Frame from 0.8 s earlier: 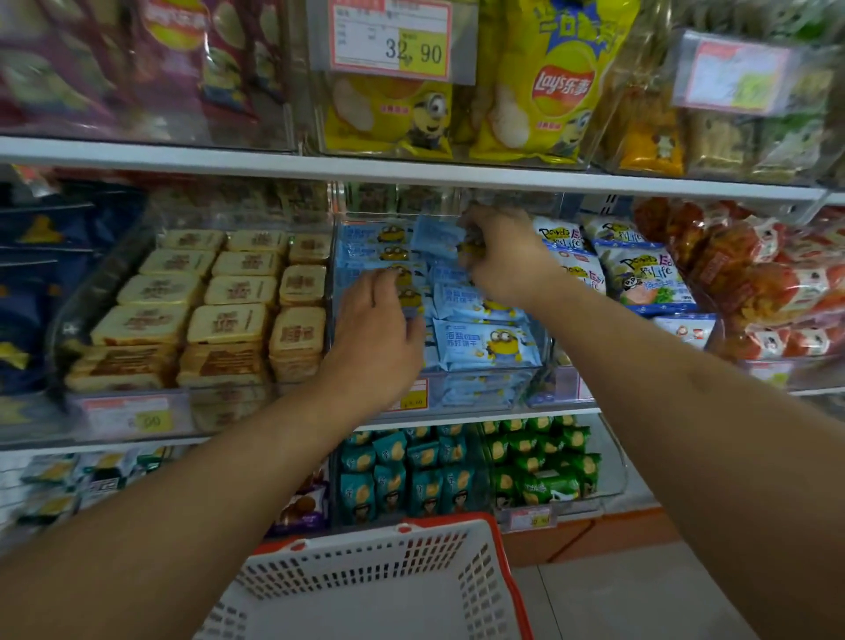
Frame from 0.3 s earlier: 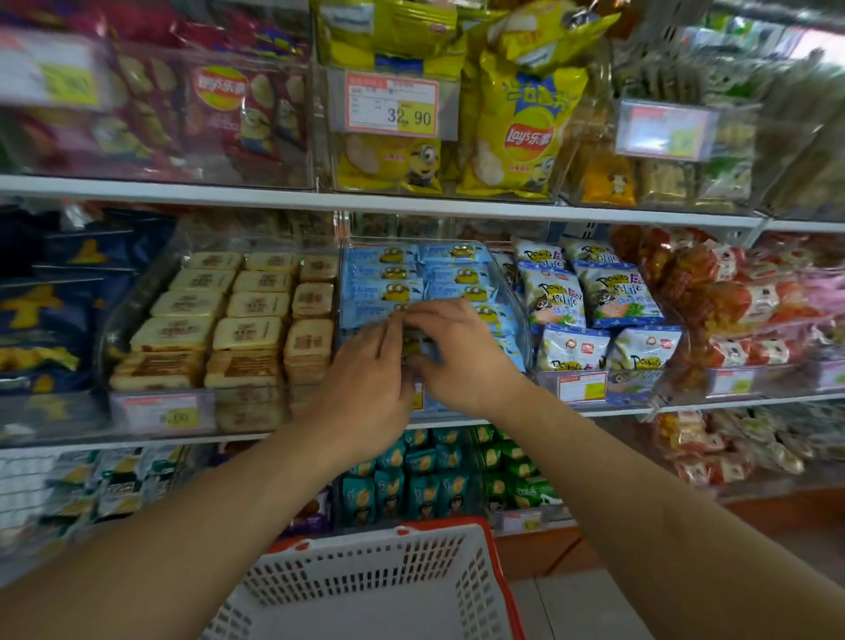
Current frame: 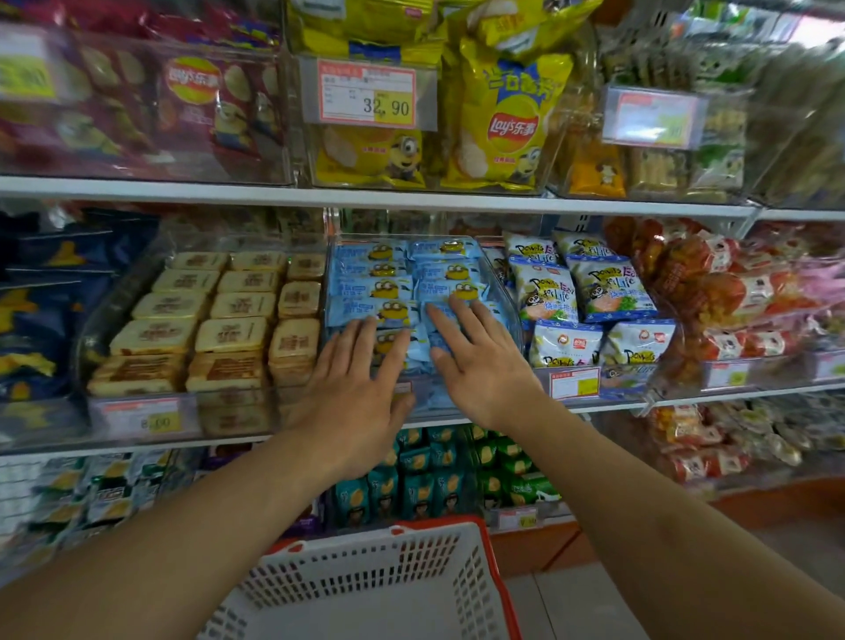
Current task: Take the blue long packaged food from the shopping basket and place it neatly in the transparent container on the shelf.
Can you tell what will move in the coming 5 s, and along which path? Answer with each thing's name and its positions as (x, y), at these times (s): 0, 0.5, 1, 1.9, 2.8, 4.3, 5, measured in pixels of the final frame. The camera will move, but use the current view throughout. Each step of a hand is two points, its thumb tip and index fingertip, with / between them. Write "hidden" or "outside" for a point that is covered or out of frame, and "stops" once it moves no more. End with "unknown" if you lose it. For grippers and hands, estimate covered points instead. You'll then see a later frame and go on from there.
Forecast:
left hand: (415, 384)/(403, 318) (413, 316)/(405, 277) (405, 309)/(387, 276) (403, 284)/(387, 256) (413, 319)/(407, 292) (227, 333)/(223, 289) (218, 337)/(219, 312)
right hand: (436, 344)/(436, 299) (436, 310)/(442, 270) (433, 310)/(437, 276) (424, 269)/(436, 245) (456, 302)/(459, 265) (235, 305)/(266, 258) (231, 352)/(274, 312)

